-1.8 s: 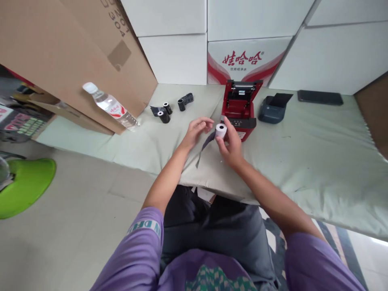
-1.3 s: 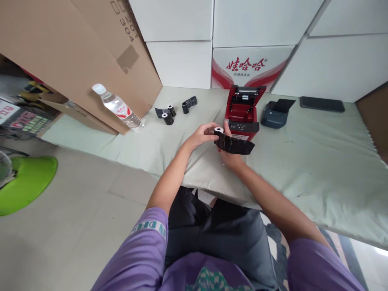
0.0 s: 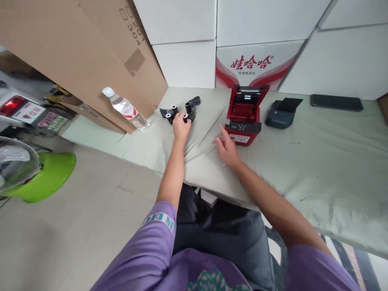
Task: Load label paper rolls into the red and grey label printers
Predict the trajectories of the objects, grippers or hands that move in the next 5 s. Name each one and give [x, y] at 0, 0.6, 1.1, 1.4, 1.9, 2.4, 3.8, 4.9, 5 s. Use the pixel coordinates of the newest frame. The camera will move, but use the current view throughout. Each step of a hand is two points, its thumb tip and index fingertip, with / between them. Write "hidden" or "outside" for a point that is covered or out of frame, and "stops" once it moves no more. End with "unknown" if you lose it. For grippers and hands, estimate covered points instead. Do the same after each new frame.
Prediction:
black label paper roll: [189, 106] [189, 100] [240, 107] [243, 116] [242, 118] [243, 118] [244, 118] hidden hidden
left hand: [189, 121]/[190, 113] [189, 102]/[189, 97] [241, 107]/[243, 101] [243, 116]/[247, 115] [236, 120]/[242, 122] [236, 119]/[242, 120] [237, 118]/[235, 122] stops
right hand: [216, 138]/[217, 124] [216, 138]/[214, 128] [214, 138]/[212, 131] [213, 139]/[209, 133] [212, 140]/[208, 134] [224, 141]/[219, 139] [265, 88]/[263, 84] [258, 108]/[255, 101] [258, 107]/[255, 101]

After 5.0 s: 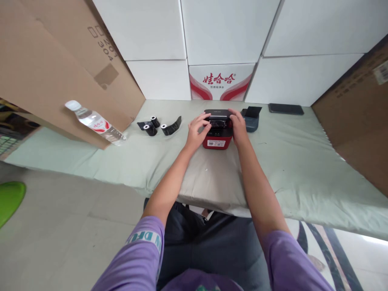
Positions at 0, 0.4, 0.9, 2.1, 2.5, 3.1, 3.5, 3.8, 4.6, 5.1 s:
left hand: [211, 123]/[211, 128] [208, 120]/[209, 125] [210, 123]/[212, 125] [214, 125]/[212, 128] [214, 127]/[214, 129] [211, 125]/[215, 127] [212, 122]/[214, 126] [212, 123]/[214, 126] [205, 125]/[205, 111] [203, 121]/[201, 111]
right hand: [228, 115]/[226, 110] [229, 114]/[224, 111] [227, 114]/[226, 111] [231, 109]/[225, 110] [231, 109]/[225, 111] [226, 123]/[225, 111] [227, 124]/[226, 111] [227, 124]/[225, 112] [228, 121]/[226, 111] [236, 119]/[232, 114]

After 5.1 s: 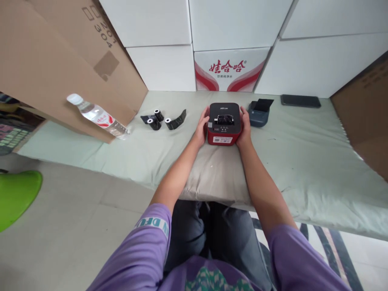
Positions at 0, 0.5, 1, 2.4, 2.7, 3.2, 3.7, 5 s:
black label paper roll: hidden hidden hidden [227, 103] [221, 100] [166, 104] [163, 100] [172, 111]
left hand: [209, 114]/[206, 103] [211, 122]/[213, 106] [212, 122]/[215, 107] [211, 120]/[214, 107] [210, 115]/[212, 109] [167, 103]/[164, 103] [171, 101]/[165, 100] [153, 113]/[149, 110]
right hand: [245, 114]/[240, 107] [244, 114]/[239, 108] [241, 115]/[239, 106] [228, 108]/[234, 111] [226, 93]/[232, 99] [184, 131]/[184, 124] [180, 142]/[178, 140] [181, 141]/[179, 139]

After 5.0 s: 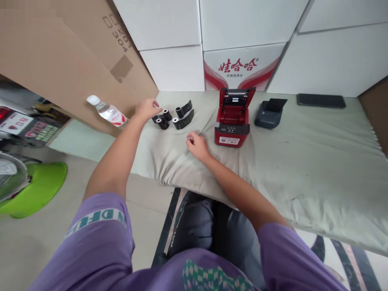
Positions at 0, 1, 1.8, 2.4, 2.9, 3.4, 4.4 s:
black label paper roll: [178, 123] [178, 123] [188, 105] [239, 112] [237, 118] [235, 115] [235, 115]
left hand: [162, 113]/[159, 110] [210, 118]/[210, 112] [189, 109]/[184, 103] [228, 120]/[226, 116] [225, 122]/[230, 119] [224, 120]/[226, 115] [226, 120]/[225, 120]

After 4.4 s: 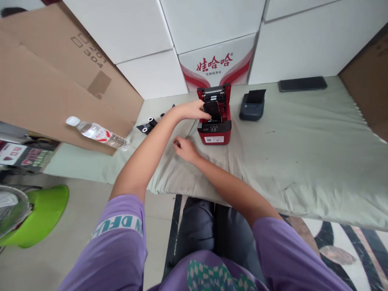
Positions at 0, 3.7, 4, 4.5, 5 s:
red label printer: [215, 122] hidden [210, 96] stops
grey label printer: [252, 108] [252, 108] [251, 106] [221, 136] [216, 141]
right hand: [174, 145]/[172, 145] [240, 100]/[253, 87] [237, 115]/[267, 98] [210, 148]/[232, 120] [210, 155]/[223, 126]

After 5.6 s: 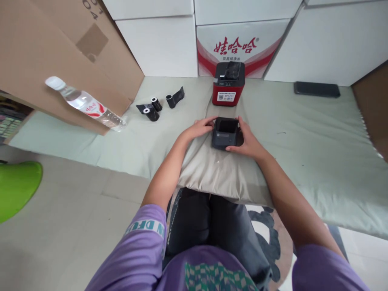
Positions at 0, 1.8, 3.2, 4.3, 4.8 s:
black label paper roll: hidden [230, 126] [229, 113] [164, 113] [164, 113]
left hand: [211, 130]/[221, 120] [219, 111]/[213, 124] [220, 115]/[223, 107] [168, 116]/[168, 110] [159, 107]/[156, 97]
right hand: [225, 152]/[235, 115] [226, 149]/[246, 109] [225, 147]/[246, 109] [224, 147]/[241, 109] [224, 147]/[240, 110]

